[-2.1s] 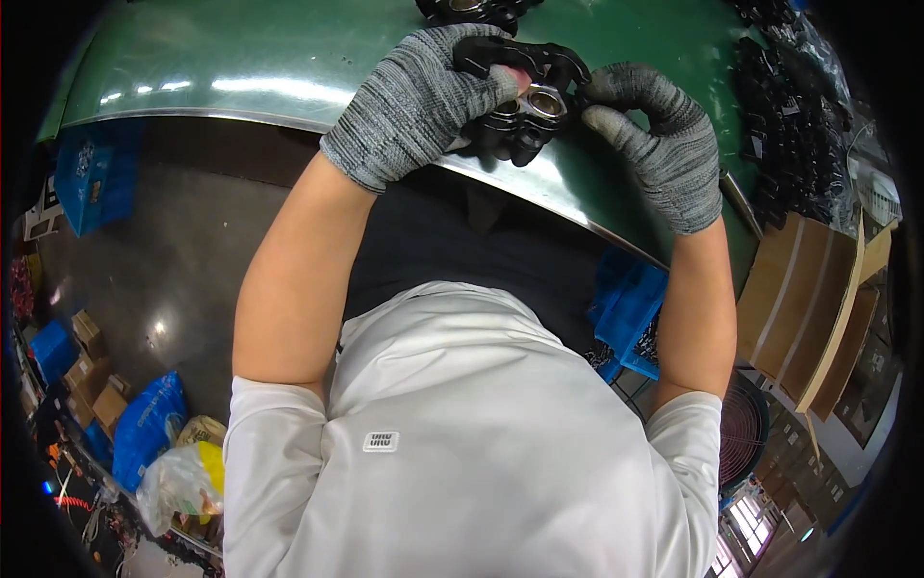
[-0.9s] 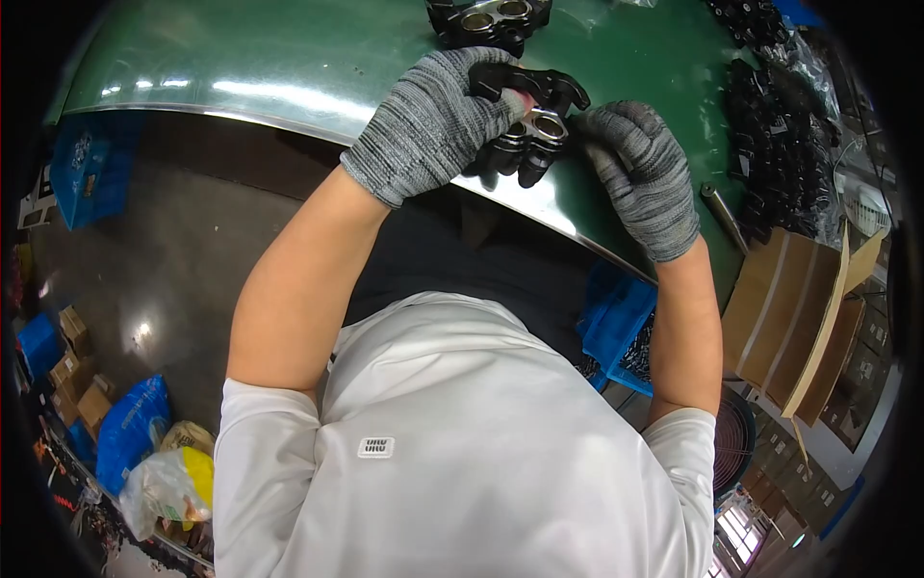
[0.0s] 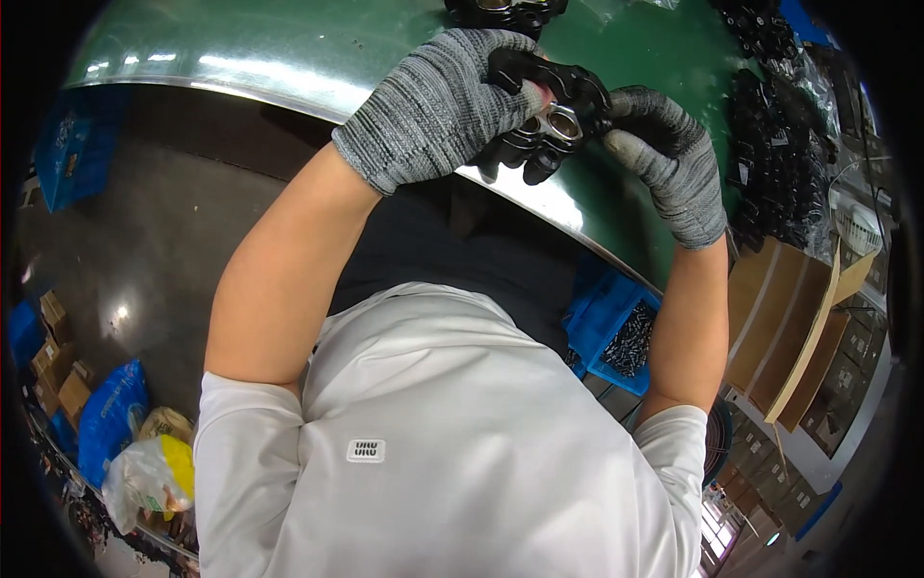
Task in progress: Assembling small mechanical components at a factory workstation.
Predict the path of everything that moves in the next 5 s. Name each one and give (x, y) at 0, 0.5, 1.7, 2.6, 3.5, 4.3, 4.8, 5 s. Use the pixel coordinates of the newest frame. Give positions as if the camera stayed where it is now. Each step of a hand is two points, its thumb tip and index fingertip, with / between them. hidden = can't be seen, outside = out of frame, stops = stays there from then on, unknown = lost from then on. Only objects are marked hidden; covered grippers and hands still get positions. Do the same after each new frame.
black twin-piston brake caliper: (549, 113) (548, 112) (551, 117) (513, 111) hidden hidden hidden hidden
black twin-piston brake caliper: (504, 9) (504, 9) (504, 9) (504, 9) (504, 9) (513, 5) (515, 38) (522, 26)
small black rubber boot: hidden hidden hidden hidden hidden hidden (613, 56) (640, 90)
left hand: (556, 105)/(541, 70) (560, 102)/(543, 75) (553, 110)/(535, 70) (412, 77)/(450, 63) unknown
right hand: (608, 141)/(606, 107) (609, 147)/(606, 114) (600, 154)/(598, 127) (607, 158)/(618, 126) (601, 150)/(612, 126) outside (611, 61)/(618, 43) (640, 94)/(641, 75)

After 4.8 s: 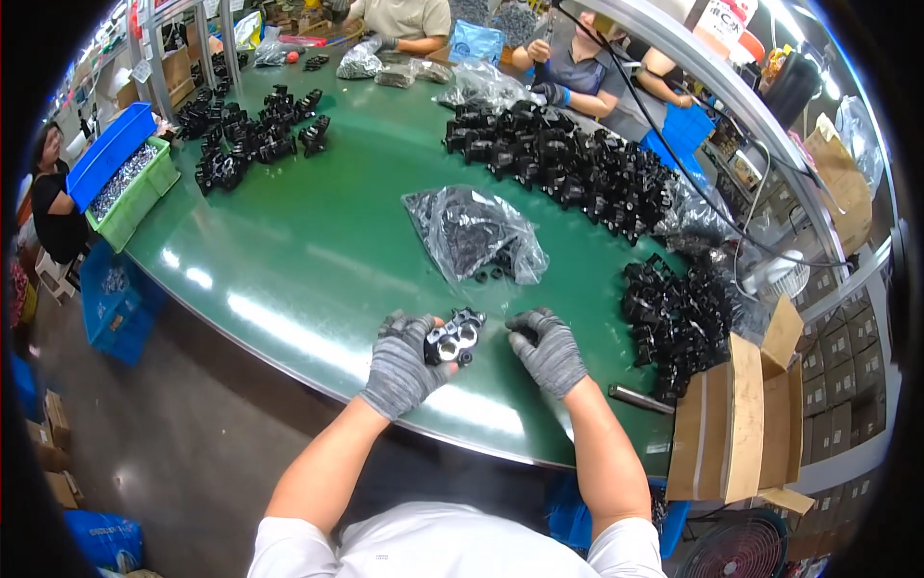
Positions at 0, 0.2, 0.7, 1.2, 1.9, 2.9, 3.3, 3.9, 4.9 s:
black twin-piston brake caliper: (453, 338) (453, 333) (451, 348) (453, 343) (457, 337) (457, 340) (455, 339) (439, 352) (455, 383)
small black rubber boot: (515, 327) (532, 346) (512, 364) (492, 352) (490, 354) (490, 359) (489, 362) (478, 356) hidden
left hand: (452, 376)/(438, 325) (453, 360)/(439, 314) (441, 364)/(434, 314) (445, 357)/(443, 307) (448, 355)/(441, 316) (450, 355)/(437, 311) (450, 355)/(437, 313) (404, 354)/(432, 332) (423, 384)/(463, 354)
right hand: (514, 332)/(517, 314) (531, 349)/(532, 334) (516, 367)/(515, 351) (499, 361)/(499, 339) (498, 365)/(493, 349) (502, 368)/(494, 350) (499, 370)/(494, 350) (495, 406)/(508, 353) (477, 428)/(491, 388)

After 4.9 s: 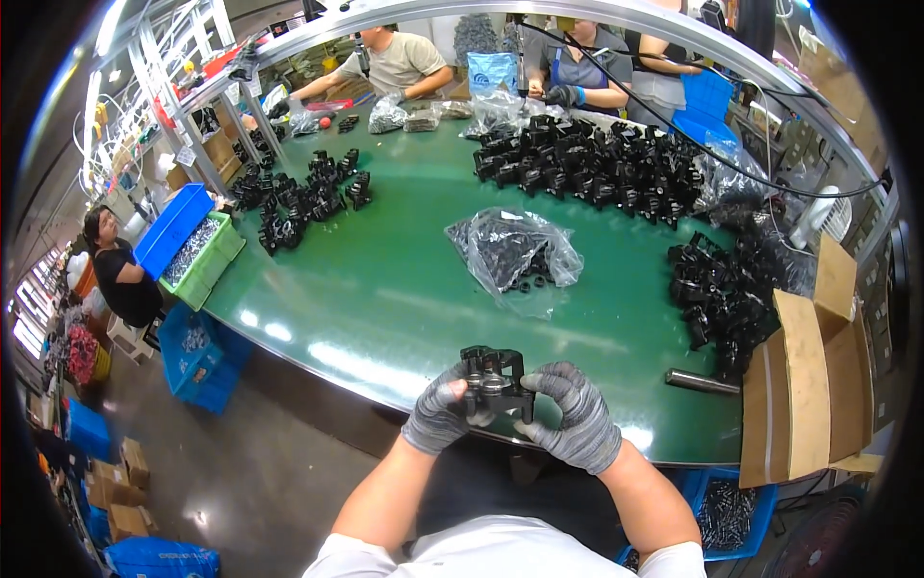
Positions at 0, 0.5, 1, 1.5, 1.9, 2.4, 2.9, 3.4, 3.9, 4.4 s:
left hand: (462, 385)/(507, 359) (460, 383)/(502, 356) (459, 384)/(496, 353) (457, 388)/(490, 349) (453, 391)/(495, 357) (462, 392)/(492, 344) (481, 379)/(504, 351) (475, 375)/(493, 352) (462, 379)/(482, 350) (464, 378)/(478, 348)

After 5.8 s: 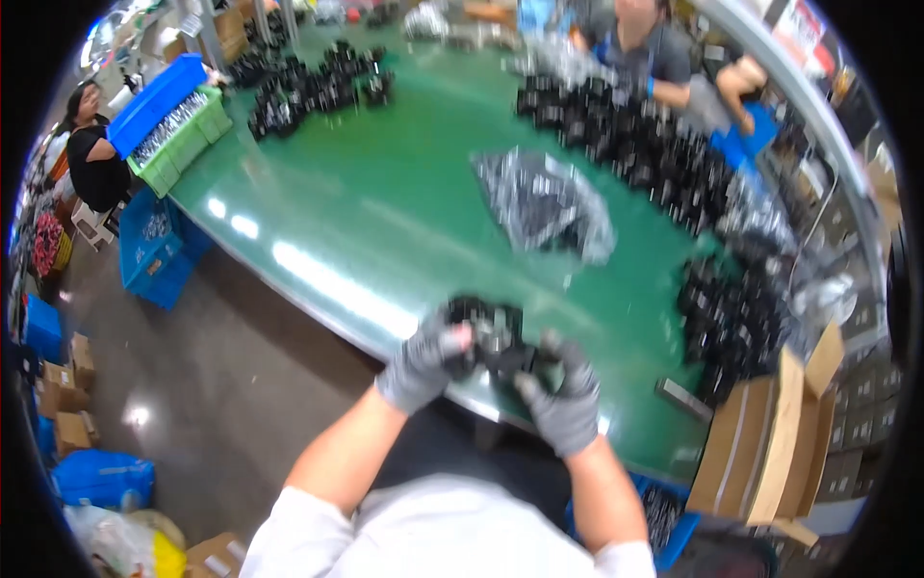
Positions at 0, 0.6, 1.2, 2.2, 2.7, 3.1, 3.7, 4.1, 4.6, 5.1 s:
black twin-piston brake caliper: (491, 337) (487, 345) (493, 353) (493, 347) (488, 353) (423, 277) (341, 171) (358, 126) (333, 100) (316, 97)
left hand: (468, 334)/(493, 304) (442, 333)/(490, 327) (466, 351)/(495, 319) (466, 339)/(493, 313) (472, 346)/(498, 313) (418, 290)/(400, 252) (363, 225)/(343, 188) (355, 150)/(323, 137) (359, 132)/(353, 116) (332, 122)/(322, 114)
right hand: (515, 378)/(546, 335) (520, 405)/(549, 349) (519, 407)/(531, 374) (522, 393)/(536, 356) (518, 397)/(529, 365) (531, 386)/(544, 336) (536, 389)/(549, 353) (538, 394)/(550, 358) stops

